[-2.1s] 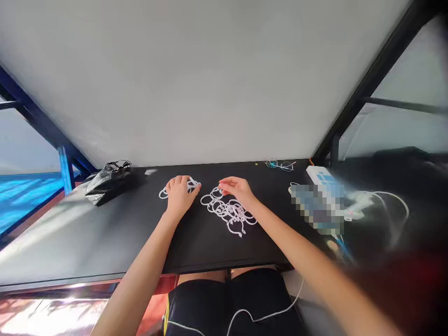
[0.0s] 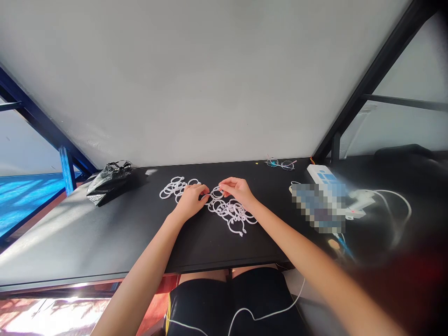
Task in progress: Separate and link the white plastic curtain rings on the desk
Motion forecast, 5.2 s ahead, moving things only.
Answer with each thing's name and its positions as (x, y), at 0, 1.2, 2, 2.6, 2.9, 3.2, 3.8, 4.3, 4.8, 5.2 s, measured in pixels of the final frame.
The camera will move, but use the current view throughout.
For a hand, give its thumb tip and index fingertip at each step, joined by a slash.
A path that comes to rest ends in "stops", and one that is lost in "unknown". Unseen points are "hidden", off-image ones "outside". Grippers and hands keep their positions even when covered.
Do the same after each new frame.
white plastic curtain ring: (217, 192) (218, 191) (218, 192) (218, 191) (218, 190) (218, 190) (218, 188) (220, 181) (215, 182) (218, 184)
left hand: (207, 195)/(209, 195) (206, 196)/(211, 198) (208, 196)/(212, 198) (209, 196)/(212, 198) (209, 196)/(212, 198) (209, 197)/(212, 198) (208, 194)/(211, 196) (213, 186)/(213, 189) (216, 186)/(217, 192) (216, 187)/(216, 197)
right hand: (219, 185)/(219, 186) (218, 187)/(218, 189) (216, 190)/(218, 191) (215, 193)/(216, 194) (216, 194)/(215, 196) (218, 194)/(217, 194) (219, 196)/(218, 196) (220, 189)/(220, 193) (226, 182)/(222, 180) (221, 181)/(218, 183)

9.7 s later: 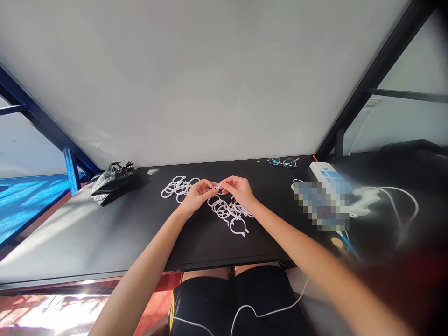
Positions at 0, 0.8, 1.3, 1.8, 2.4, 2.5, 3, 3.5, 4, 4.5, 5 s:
white plastic curtain ring: (216, 185) (215, 185) (213, 185) (200, 186) (200, 188) (200, 188) hidden hidden hidden hidden hidden
left hand: (219, 189)/(213, 190) (218, 189)/(208, 189) (216, 188)/(209, 187) (203, 190)/(203, 188) (207, 189)/(209, 188) (211, 188)/(211, 188) (215, 184)/(219, 188) (220, 193)/(221, 196) (221, 192)/(220, 184) (222, 193)/(223, 187) (223, 193)/(223, 187)
right hand: (220, 183)/(221, 185) (220, 184)/(221, 185) (221, 182)/(221, 182) (221, 187)/(221, 190) (224, 194)/(220, 193) (223, 192)/(219, 191) (217, 193)/(215, 193) (221, 180)/(220, 182) stops

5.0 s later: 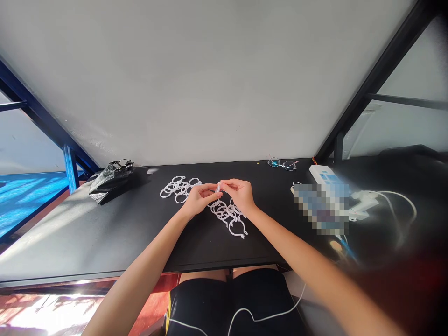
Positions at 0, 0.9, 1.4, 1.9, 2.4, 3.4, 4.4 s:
white plastic curtain ring: (218, 188) (205, 184) (196, 183) hidden hidden hidden hidden
white plastic curtain ring: hidden (227, 187) (229, 190) (229, 190) (217, 189) (213, 194) (205, 202)
left hand: (222, 194)/(222, 188) (210, 187)/(209, 178) (197, 186)/(196, 181) (213, 191)/(215, 184) (216, 192)/(218, 190) (216, 196)/(211, 200) (205, 199)/(208, 202)
right hand: (220, 184)/(219, 184) (223, 181)/(223, 177) (225, 193)/(221, 191) (228, 192)/(221, 189) (221, 192)/(217, 191) (217, 195)/(214, 195) (218, 194)/(215, 194)

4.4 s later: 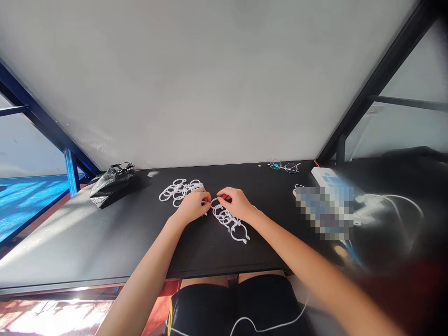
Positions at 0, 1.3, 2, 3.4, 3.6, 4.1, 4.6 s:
white plastic curtain ring: (206, 205) (206, 207) (211, 193) (212, 197) (193, 187) (199, 191) (199, 191)
white plastic curtain ring: hidden hidden hidden hidden (216, 201) (219, 197) (224, 195)
left hand: (206, 203)/(209, 205) (207, 204)/(208, 204) (213, 189)/(214, 189) (210, 193)/(208, 206) (196, 182)/(194, 193) (199, 191)/(200, 192) (202, 191)/(202, 191)

